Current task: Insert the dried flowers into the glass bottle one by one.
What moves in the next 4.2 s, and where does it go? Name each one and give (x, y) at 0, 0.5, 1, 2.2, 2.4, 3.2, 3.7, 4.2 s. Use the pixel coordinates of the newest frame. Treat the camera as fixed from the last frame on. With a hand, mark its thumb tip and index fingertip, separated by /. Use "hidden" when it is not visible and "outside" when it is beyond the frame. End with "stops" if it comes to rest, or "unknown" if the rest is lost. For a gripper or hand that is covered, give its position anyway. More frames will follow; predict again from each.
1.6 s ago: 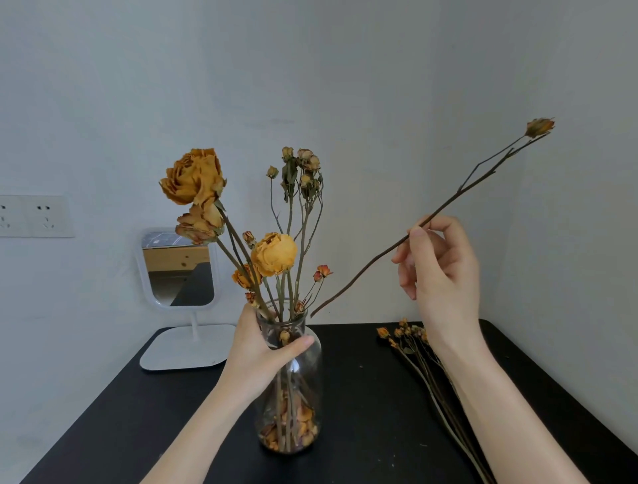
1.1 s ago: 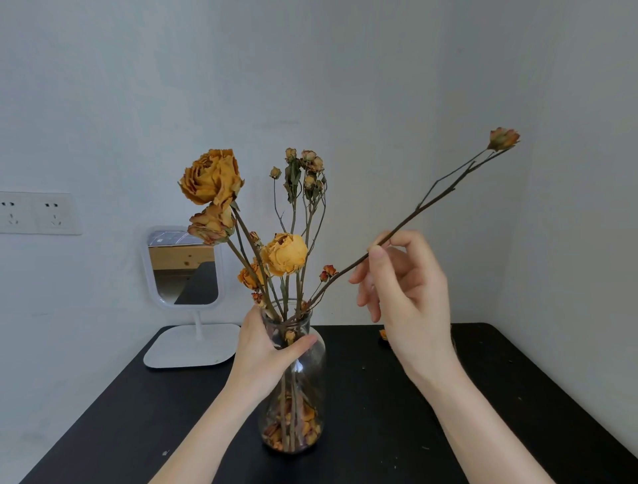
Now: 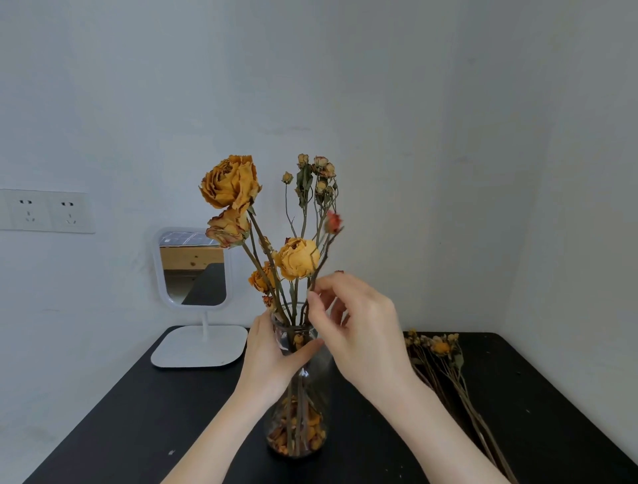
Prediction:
clear glass bottle: (298, 393) (297, 392) (297, 393) (288, 383) stops
dark forked dried stem with small bud: (312, 287) (296, 295) (291, 296) (252, 265) stops
dried orange rosebud on long stem: (449, 409) (449, 409) (449, 409) (449, 409) (449, 409) (465, 456) (430, 446) (397, 401)
dried pink rose spray: hidden hidden hidden hidden hidden (507, 466) (519, 457) (523, 424)
left hand: (323, 340)/(306, 307) (318, 342)/(300, 312) (317, 341)/(300, 312) (301, 383)/(277, 362) (386, 437)/(381, 421) (441, 407)/(438, 426) (416, 382)/(420, 399) (393, 358)/(401, 375)
right hand: (308, 294)/(305, 293) (282, 292)/(289, 278) (287, 294)/(288, 296) (395, 346)/(397, 346) (450, 361)/(450, 363) (478, 423)/(485, 438) (488, 411)/(490, 423) (490, 392)/(493, 407)

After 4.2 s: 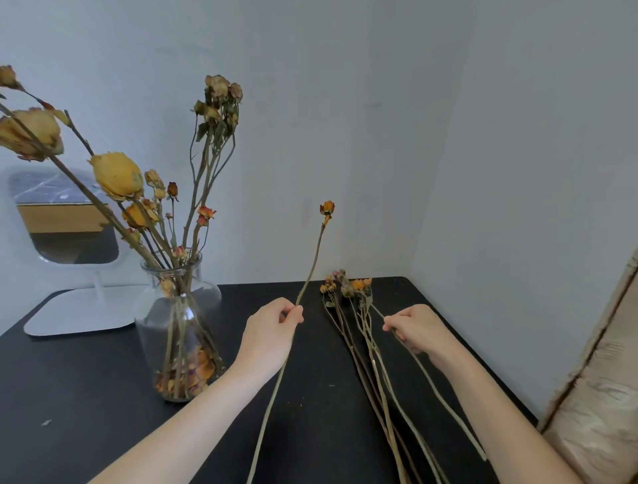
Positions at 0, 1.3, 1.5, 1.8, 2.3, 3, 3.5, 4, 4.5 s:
dried orange rosebud on long stem: (289, 339) (215, 208) (59, 125) outside (11, 117) (74, 152) (119, 196) (107, 201) (107, 201)
dried pink rose spray: (407, 347) (357, 286) (334, 260) (309, 249) (306, 251) (291, 258) (289, 262) (289, 178) (320, 135)
left hand: (296, 302)/(302, 316) (221, 222)/(236, 234) (87, 145)/(126, 165) outside (38, 130)/(85, 151) (93, 123)/(119, 135) (114, 146)/(132, 160) (180, 276)/(127, 245) (202, 285)/(176, 259)
right hand: (384, 324)/(384, 336) (354, 263)/(342, 271) (337, 244)/(323, 250) (312, 237)/(298, 245) (309, 237)/(295, 244) (293, 248)/(280, 257) (290, 251)/(278, 260) (289, 174)/(272, 184) (324, 136)/(300, 143)

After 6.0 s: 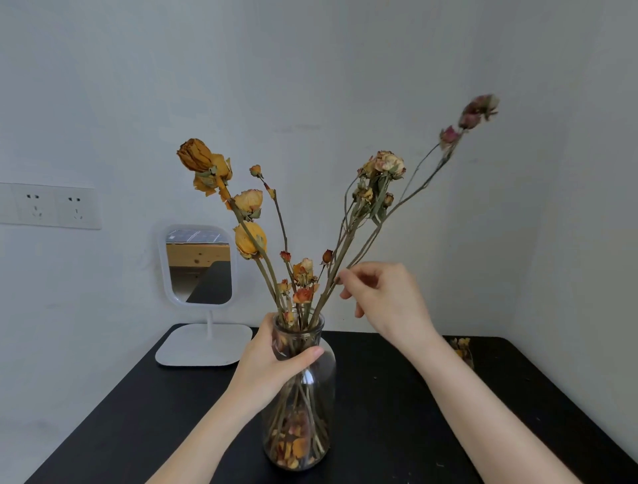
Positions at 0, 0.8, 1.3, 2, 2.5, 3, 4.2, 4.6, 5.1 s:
dried pink rose spray: (354, 262) (331, 276) (327, 268) (326, 274) stops
branched dried stem with red-orange buds: hidden hidden hidden hidden (473, 449) (468, 458) (428, 438) (418, 437) (414, 430)
thin dried stem with one small orange flower: hidden hidden hidden hidden hidden hidden (479, 436) (479, 436) (489, 414)
left hand: (326, 350)/(300, 314) (325, 351)/(301, 311) (325, 351)/(302, 313) (342, 416)/(322, 411) (462, 423)/(453, 431) (461, 433)/(457, 441) (424, 401)/(427, 418) (415, 407)/(420, 431) (412, 406)/(415, 421)
right hand: (340, 266)/(332, 278) (327, 274)/(324, 284) (327, 263)/(318, 266) (438, 338)/(434, 337) (492, 420)/(495, 422) (484, 449)/(493, 456) (509, 427)/(514, 443) (474, 407)/(480, 406) (470, 388)/(474, 415)

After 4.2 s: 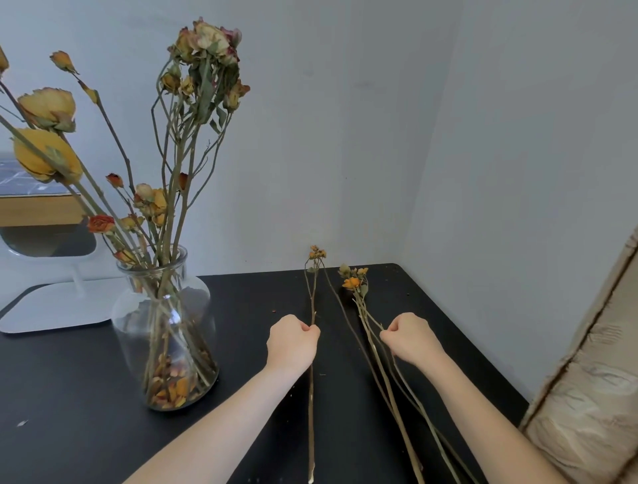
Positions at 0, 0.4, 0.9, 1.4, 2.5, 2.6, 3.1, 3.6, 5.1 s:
branched dried stem with red-orange buds: (312, 354) (301, 355) (298, 349) (259, 319) outside outside (54, 103) (83, 136) (81, 188)
thin dried stem with one small orange flower: (361, 344) (361, 344) (366, 325) (345, 285) (294, 254) (293, 256) (289, 263) (282, 271) (297, 228)
left hand: (312, 323)/(312, 337) (302, 330)/(304, 349) (299, 329)/(300, 342) (261, 326)/(261, 330) outside outside (49, 101)/(60, 109) (102, 118)/(107, 126) (183, 307)/(125, 276)
right hand: (383, 333)/(386, 344) (356, 321)/(362, 320) (353, 306)/(354, 328) (338, 260)/(329, 282) (285, 230)/(276, 258) (283, 231)/(275, 260) (279, 241)/(272, 266) (273, 247)/(266, 275) (289, 224)/(275, 250)

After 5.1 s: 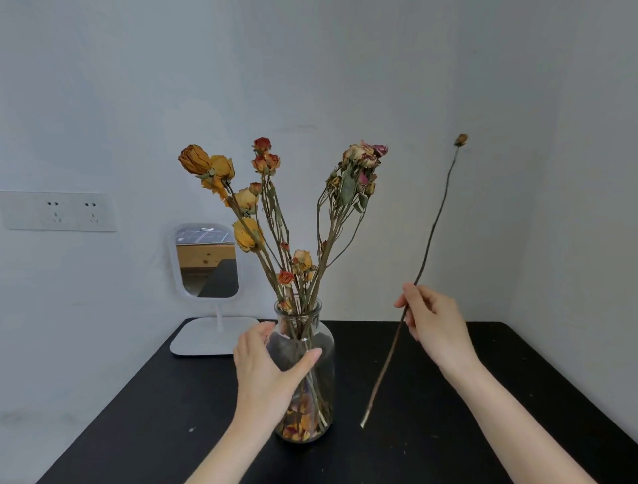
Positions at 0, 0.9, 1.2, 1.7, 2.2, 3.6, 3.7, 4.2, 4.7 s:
thin dried stem with one small orange flower: (415, 286) (436, 177) (360, 195) (334, 196) (316, 191) (312, 204) (312, 205) (305, 246) (304, 273)
left hand: (318, 349)/(274, 318) (308, 333)/(292, 303) stops
right hand: (407, 283)/(394, 305) (391, 213)/(369, 236) (326, 240)/(324, 263) (297, 246)/(314, 262) (306, 219)/(309, 222) (298, 255)/(299, 247) (298, 256)/(298, 252) (297, 270)/(295, 266) (297, 277)/(295, 277)

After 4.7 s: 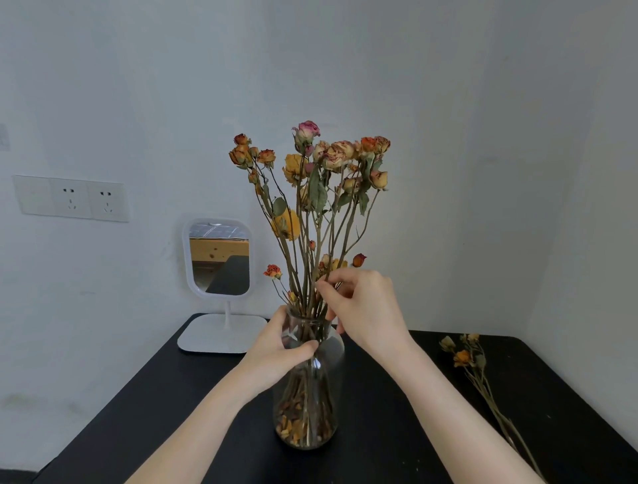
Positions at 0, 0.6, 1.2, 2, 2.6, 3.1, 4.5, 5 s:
dried stem with pale greenish bud: (492, 405) (492, 405) (492, 405) (602, 469) (614, 441) (607, 434) (618, 425) (604, 447)
short dried stem with bright orange flower: (494, 414) (494, 414) (494, 414) (551, 467) (514, 462) (478, 439) (482, 404) (464, 401)
curved dried stem with leaves and small buds: hidden hidden outside outside outside (534, 475) (482, 458) (463, 455)
left hand: (320, 339)/(311, 305) (314, 337)/(301, 300) (475, 439)/(468, 431) (506, 434)/(499, 438) (485, 425)/(478, 438) (448, 388)/(445, 401) (472, 387)/(466, 404) (467, 402)/(456, 410)
right hand: (317, 280)/(314, 281) (326, 292)/(324, 286) (521, 394)/(522, 397) (513, 421)/(516, 431) (531, 387)/(528, 395) (535, 384)/(532, 392) (545, 382)/(545, 392) (539, 403)/(538, 413)

